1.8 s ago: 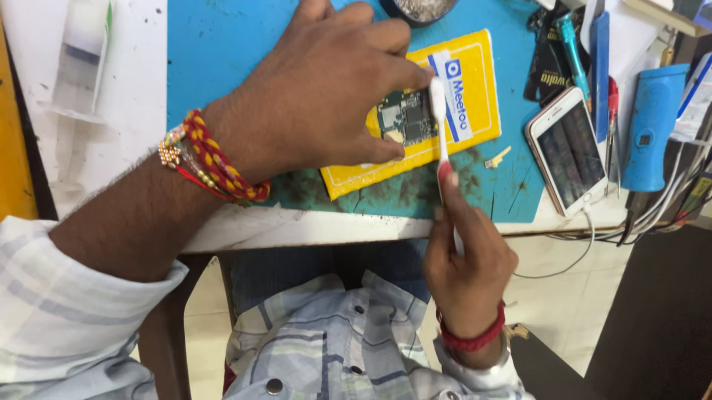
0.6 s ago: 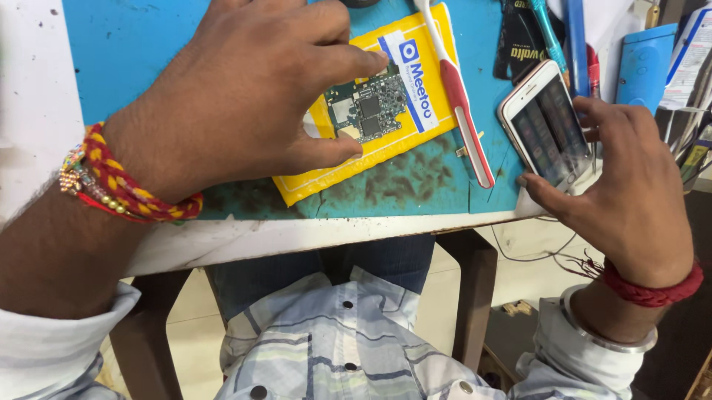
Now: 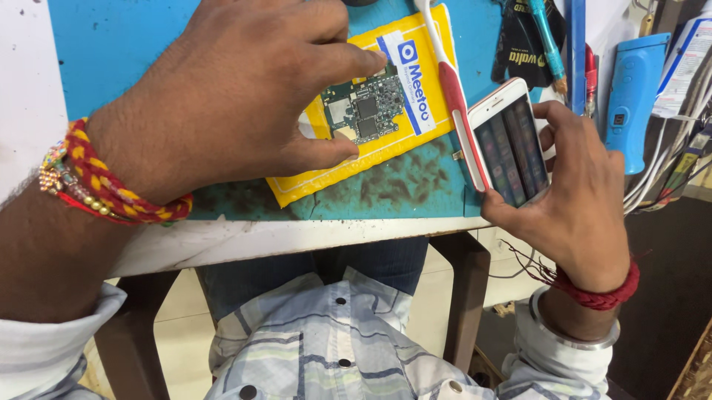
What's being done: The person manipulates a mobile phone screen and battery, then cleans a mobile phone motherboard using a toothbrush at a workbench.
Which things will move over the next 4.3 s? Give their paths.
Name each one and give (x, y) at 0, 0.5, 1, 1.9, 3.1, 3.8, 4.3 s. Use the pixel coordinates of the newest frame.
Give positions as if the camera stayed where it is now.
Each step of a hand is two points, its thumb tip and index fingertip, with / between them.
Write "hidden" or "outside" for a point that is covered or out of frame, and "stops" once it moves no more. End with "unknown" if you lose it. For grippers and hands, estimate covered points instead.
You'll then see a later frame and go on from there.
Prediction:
white and rose gold smartphone: (508, 148) (511, 148) (520, 147) (524, 143) stops
right hand: (492, 195)/(539, 112) (490, 197)/(544, 110) (498, 195)/(553, 112) (491, 151)/(549, 90) (493, 154)/(546, 85) (498, 167)/(546, 82) (500, 168)/(544, 90)

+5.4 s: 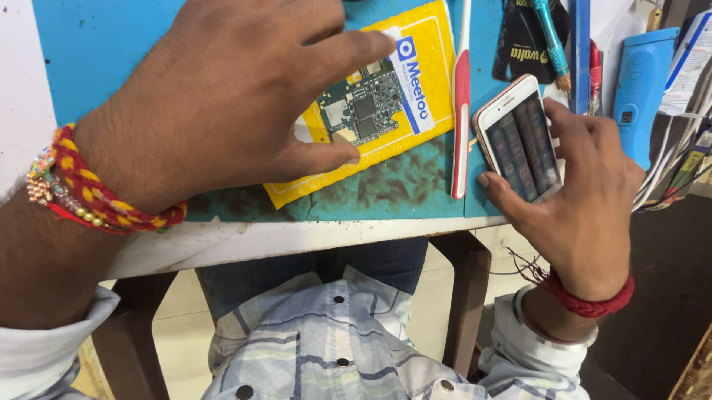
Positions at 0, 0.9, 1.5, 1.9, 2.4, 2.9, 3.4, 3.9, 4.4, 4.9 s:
white and rose gold smartphone: (521, 143) (516, 155) (511, 156) (516, 158) (513, 149) (512, 147) (508, 145) (508, 149) (507, 146) (505, 141)
left hand: (345, 148)/(371, 45) (391, 159)/(388, 152) (397, 154)/(385, 141) (392, 155)/(391, 142) (453, 146)/(445, 127) (448, 144)/(439, 126) (444, 148)/(439, 120) (449, 141)/(442, 117) (441, 145)/(446, 118) (438, 144)/(443, 137)
right hand: (486, 179)/(549, 101) (477, 190)/(542, 123) (473, 192)/(538, 123) (475, 189)/(546, 128) (477, 180)/(549, 125) (470, 175)/(552, 120) (469, 175)/(547, 119) (471, 174)/(545, 125) (467, 176)/(544, 119) (462, 174)/(540, 111)

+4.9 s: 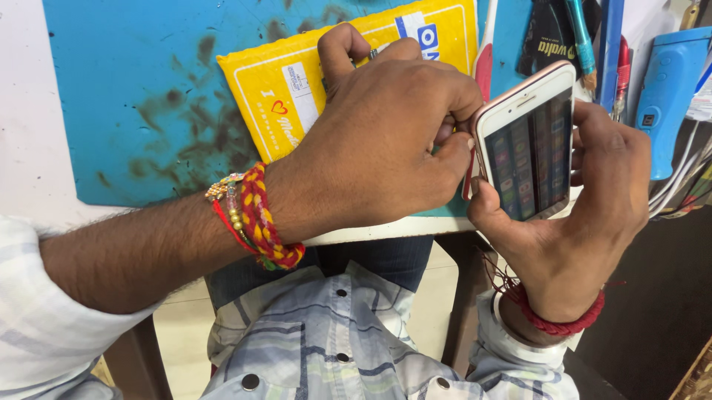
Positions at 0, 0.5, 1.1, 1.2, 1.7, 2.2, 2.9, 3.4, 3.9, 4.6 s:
white and rose gold smartphone: (528, 149) (528, 147) (518, 155) (515, 158) (511, 162) (514, 156) (519, 147) (523, 146) (542, 143) (544, 141)
left hand: (461, 150)/(466, 143) (469, 137)/(483, 95) (396, 132)/(404, 108) (394, 131)/(400, 103) (403, 131)/(390, 104) (428, 140)/(425, 119) (445, 132)/(464, 113) (454, 133)/(462, 116) (445, 118)/(453, 81) (446, 125)/(437, 88)
right hand: (480, 180)/(570, 120) (483, 178)/(568, 123) (480, 185)/(551, 129) (475, 185)/(545, 130) (472, 193)/(540, 128) (476, 181)/(551, 133) (475, 178)/(554, 133) (473, 174)/(558, 128) (505, 172)/(576, 127) (517, 215)/(588, 173)

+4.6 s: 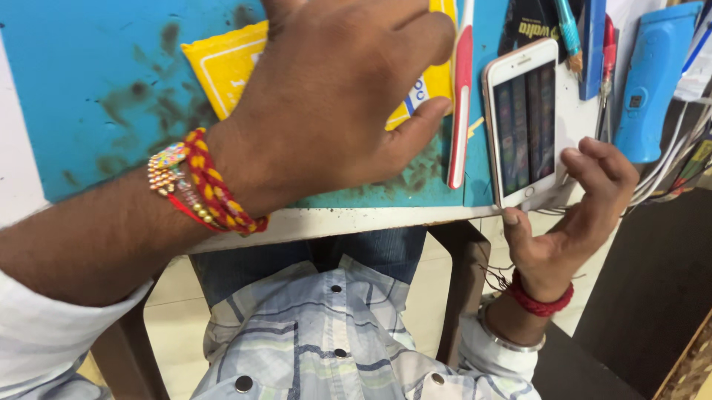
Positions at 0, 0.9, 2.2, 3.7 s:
red and white toothbrush: (463, 76) (463, 76) (509, 137) (383, 218)
white and rose gold smartphone: (524, 126) (531, 138) (511, 170) (511, 170)
left hand: (423, 110)/(412, 72) (412, 107)/(414, 60) (318, 139)/(366, 64) (316, 131)/(361, 63)
right hand: (502, 202)/(570, 158) (495, 195)/(587, 169) (491, 209)/(510, 175) (401, 273)/(386, 223)

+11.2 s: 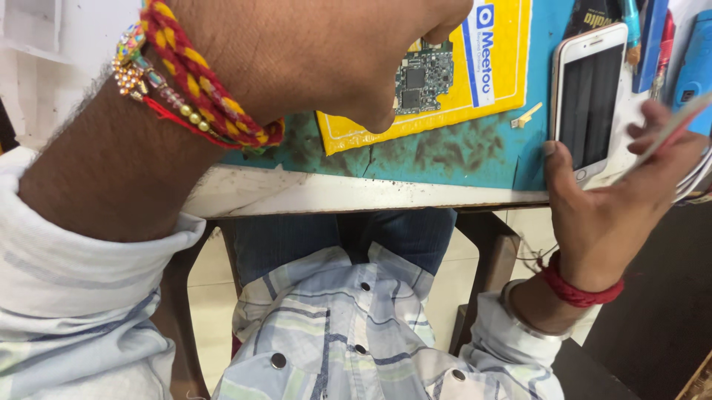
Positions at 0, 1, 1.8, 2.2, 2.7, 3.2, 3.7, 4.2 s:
red and white toothbrush: (671, 133) (621, 179) (531, 126) (533, 121) (520, 76) (512, 66) stops
white and rose gold smartphone: (587, 107) (587, 107) (587, 107) (587, 107) (587, 107) (587, 107) (610, 90) (613, 87)
right hand: (553, 159)/(635, 137) (519, 176)/(569, 176) (511, 149)/(522, 143) (538, 147)/(528, 141) (514, 105)/(529, 98) (606, 148)/(665, 100) (595, 122)/(637, 76) (596, 126)/(643, 71)

